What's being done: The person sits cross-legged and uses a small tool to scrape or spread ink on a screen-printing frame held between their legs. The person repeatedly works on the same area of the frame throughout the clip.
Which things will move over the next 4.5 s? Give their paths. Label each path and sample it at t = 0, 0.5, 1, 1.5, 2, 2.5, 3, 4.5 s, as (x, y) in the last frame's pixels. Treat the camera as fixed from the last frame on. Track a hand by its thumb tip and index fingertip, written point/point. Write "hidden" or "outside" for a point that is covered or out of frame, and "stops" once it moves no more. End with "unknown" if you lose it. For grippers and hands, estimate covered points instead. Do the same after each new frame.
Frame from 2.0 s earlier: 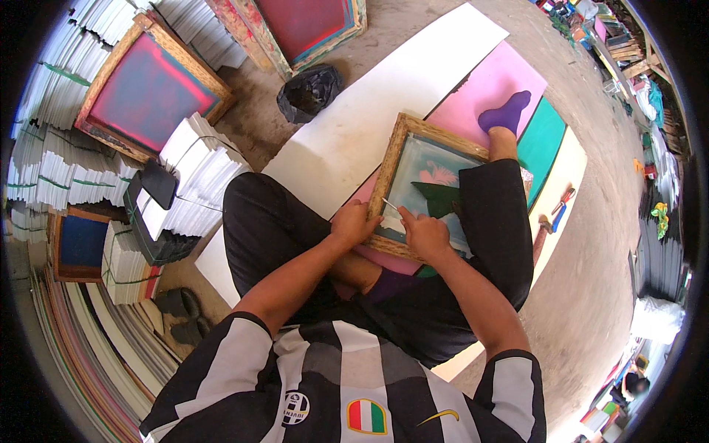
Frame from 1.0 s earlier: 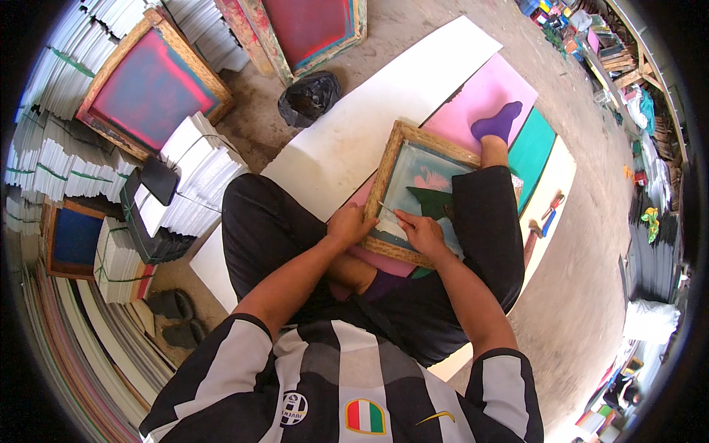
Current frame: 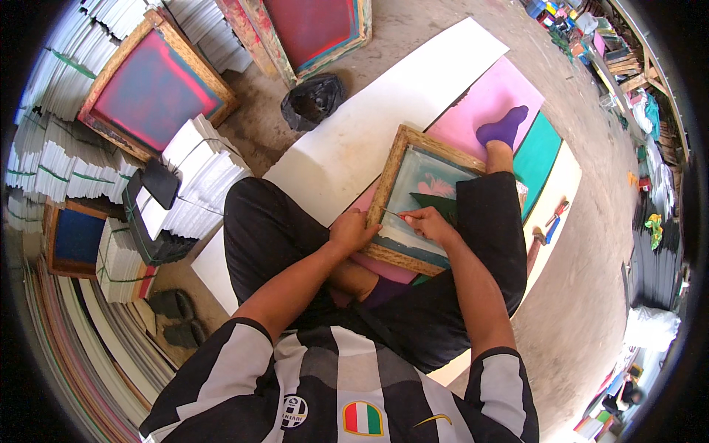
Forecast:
right hand: (405, 220)/(400, 217) (404, 217)/(399, 211) (410, 221)/(406, 211) (407, 228)/(401, 219) (406, 230)/(401, 219) (402, 235)/(396, 220) (403, 232)/(397, 222) (401, 225)/(393, 223)

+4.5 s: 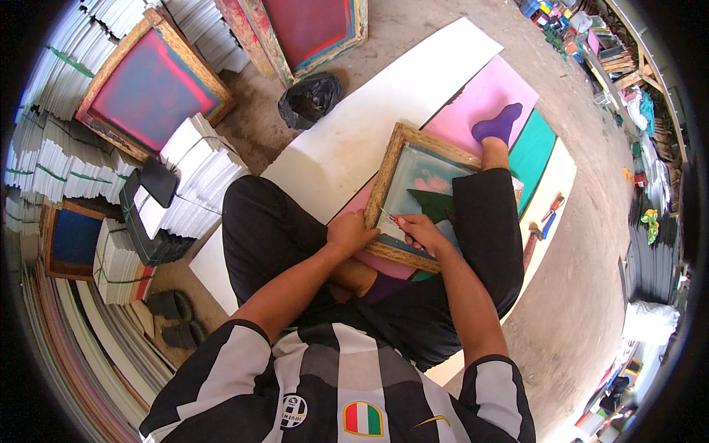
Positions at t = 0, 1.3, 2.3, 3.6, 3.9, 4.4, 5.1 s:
small red-handled screwdriver: (397, 220) (394, 198) (393, 199) (392, 197) (391, 195) (396, 198) (393, 200)
wooden screen-printing frame with pale teal mesh: (436, 200) (440, 183) stops
left hand: (377, 230)/(362, 223) (376, 205)/(366, 193) stops
right hand: (399, 221)/(392, 220) (398, 210)/(396, 199) (396, 211)/(394, 197) (396, 205)/(391, 194) (396, 202)/(393, 193) (399, 206)/(397, 195) (396, 214)/(392, 198)

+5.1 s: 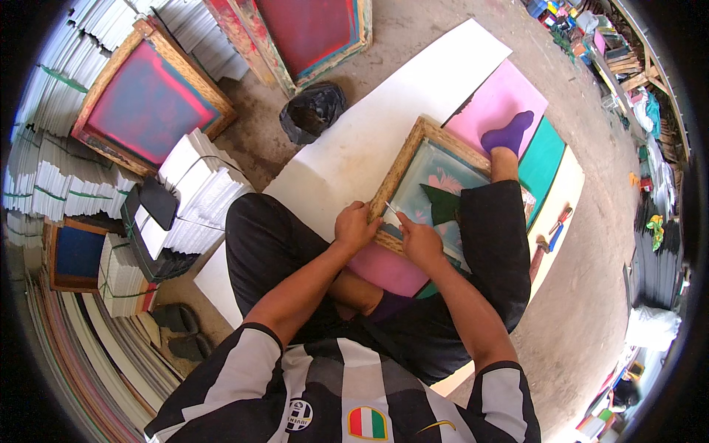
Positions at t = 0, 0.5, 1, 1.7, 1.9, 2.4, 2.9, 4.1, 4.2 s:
right hand: (401, 229)/(397, 212) (406, 222)/(398, 209) (404, 221)/(399, 212) (404, 218)/(398, 210) (403, 220)/(400, 208) (404, 216)/(400, 211) (404, 208)/(394, 210) (402, 227)/(400, 215) (403, 227)/(400, 215)

